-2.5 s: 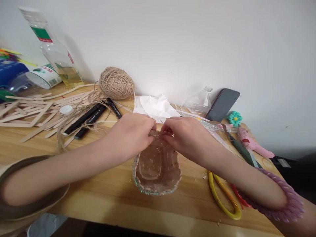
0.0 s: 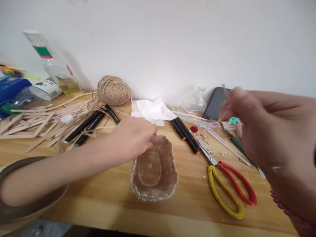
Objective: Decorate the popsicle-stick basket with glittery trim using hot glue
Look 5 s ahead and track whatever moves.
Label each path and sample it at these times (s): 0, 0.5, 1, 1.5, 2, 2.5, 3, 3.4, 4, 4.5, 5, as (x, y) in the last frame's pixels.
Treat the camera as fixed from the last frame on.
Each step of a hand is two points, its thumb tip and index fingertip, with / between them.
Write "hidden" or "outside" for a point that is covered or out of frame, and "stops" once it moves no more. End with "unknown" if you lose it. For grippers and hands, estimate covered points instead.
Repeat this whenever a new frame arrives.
popsicle-stick basket with glittery trim: (154, 169) (156, 168) (154, 159) (154, 152) (153, 158) (157, 156) (153, 165) (140, 159) stops
thin wooden toothpick: (226, 93) hidden hidden hidden hidden hidden hidden hidden hidden (145, 124) (142, 126)
left hand: (149, 139)/(147, 139) (145, 140)/(150, 140) (140, 138)/(144, 143) (142, 139)/(147, 146) (142, 141)/(145, 144) (120, 104)/(124, 119) (130, 196)/(143, 187) (123, 140)/(129, 138) (134, 139)/(129, 142) (131, 140)/(128, 147) (118, 119)/(118, 128)
right hand: (225, 91)/(223, 120) (171, 142)/(167, 135) (166, 141)/(161, 142) (168, 135)/(161, 140) (162, 141)/(160, 141) (203, 95)/(202, 111) (168, 138)/(161, 141) (175, 135)/(169, 137) (151, 138)/(149, 139) (155, 140)/(153, 144) (158, 121)/(156, 125)

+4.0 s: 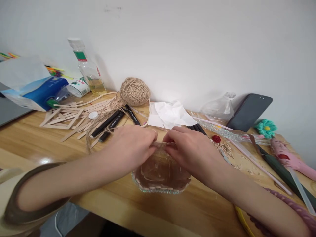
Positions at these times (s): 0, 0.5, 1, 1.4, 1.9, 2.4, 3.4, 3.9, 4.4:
popsicle-stick basket with glittery trim: (160, 169) (160, 168) (161, 167) (156, 170) (156, 174) (154, 174) (158, 172) (162, 179) (163, 176)
thin wooden toothpick: hidden (164, 130) (161, 131) (158, 132) (155, 133) (151, 134) (196, 123) (180, 135) (176, 140)
left hand: (153, 143)/(148, 146) (150, 144)/(146, 151) (142, 123)/(140, 132) (144, 151)/(155, 145) (141, 150)/(151, 149) (142, 150)/(150, 149) (131, 110)/(133, 108) (135, 156)/(138, 160) (145, 150)/(152, 157)
right hand: (170, 145)/(168, 146) (174, 147)/(172, 152) (182, 129)/(180, 133) (160, 143)/(159, 146) (161, 157)/(159, 150) (156, 145)/(156, 151) (190, 139)/(186, 138) (178, 154)/(171, 147) (177, 155)/(168, 153)

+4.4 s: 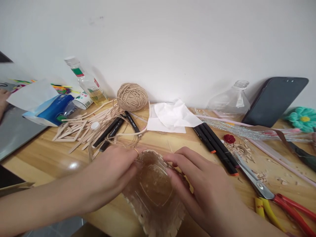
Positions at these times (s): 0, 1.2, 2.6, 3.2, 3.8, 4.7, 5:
popsicle-stick basket with glittery trim: (155, 192) (156, 195) (155, 194) (155, 196) (161, 188) (139, 176) (141, 177)
thin wooden toothpick: (171, 147) (172, 149) (172, 149) (173, 147) (167, 155) (146, 148) (147, 149)
left hand: (138, 161)/(148, 168) (139, 156)/(139, 164) (138, 165)/(142, 164) (135, 139)/(130, 142) (127, 205)/(157, 143) (131, 198)/(161, 155) (132, 199)/(161, 156)
right hand: (171, 167)/(161, 164) (174, 168)/(162, 163) (173, 168)/(164, 164) (174, 169)/(165, 165) (177, 158)/(166, 160) (132, 157)/(144, 162) (133, 157)/(141, 163)

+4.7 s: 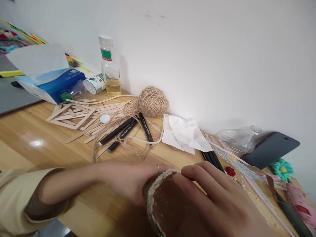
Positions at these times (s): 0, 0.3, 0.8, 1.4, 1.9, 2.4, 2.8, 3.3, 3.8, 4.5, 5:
popsicle-stick basket with glittery trim: (172, 206) (172, 207) (178, 213) (179, 223) outside outside outside outside (191, 185) (192, 186) (188, 179)
thin wooden toothpick: (178, 172) (176, 172) (185, 170) (191, 168) (203, 183) (202, 193) (202, 193) (202, 193) hidden hidden hidden
left hand: (149, 225)/(186, 182) (149, 225)/(183, 181) (152, 218)/(185, 183) outside/(178, 186) outside/(183, 189) unknown
right hand: (196, 199)/(178, 190) (190, 195)/(173, 190) (196, 183)/(183, 188) (212, 175)/(197, 168) (225, 204)/(210, 180) (230, 196)/(217, 185) (218, 195)/(211, 185) (210, 193)/(202, 199) (212, 213)/(223, 167) (207, 212)/(209, 180) (191, 200)/(199, 159)

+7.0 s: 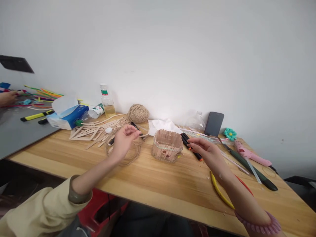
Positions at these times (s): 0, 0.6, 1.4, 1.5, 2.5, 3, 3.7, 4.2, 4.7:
popsicle-stick basket with glittery trim: (167, 145) (167, 145) (167, 145) (167, 145) (169, 136) (167, 125) (173, 133) (161, 127) (177, 135)
left hand: (141, 131)/(137, 131) (57, 91)/(54, 87) (155, 138)/(155, 140) (151, 134)/(152, 136) (159, 146)/(165, 134) (154, 122)/(171, 129) (158, 126)/(177, 137) (156, 136)/(159, 130) (161, 136)/(165, 129)
right hand: (189, 143)/(186, 142) (195, 142)/(194, 142) (187, 144)/(186, 143) (183, 153)/(183, 140) (175, 144)/(180, 130) (186, 137)/(189, 131) (196, 129)/(193, 132) (212, 140)/(220, 129) (182, 150)/(181, 129)

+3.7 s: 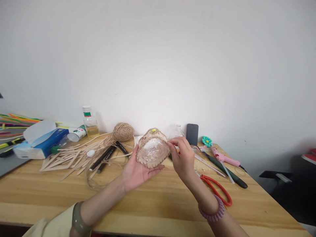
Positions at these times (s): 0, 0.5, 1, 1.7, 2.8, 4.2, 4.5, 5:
popsicle-stick basket with glittery trim: (153, 148) (143, 143) (157, 149) (170, 142) (164, 142) (161, 146) (159, 146) (162, 144)
left hand: (140, 143)/(158, 150) (138, 153)/(142, 146) (142, 153)/(146, 145) (133, 143)/(134, 144) (150, 148)/(147, 149) (142, 146)/(146, 144) (139, 146)/(142, 147) (138, 148)/(144, 143)
right hand: (170, 142)/(168, 145) (184, 149)/(191, 139) (160, 163)/(160, 144) (173, 153)/(171, 142) (168, 148)/(166, 142) (174, 149)/(164, 142) (171, 150)/(164, 142) (175, 147)/(168, 139)

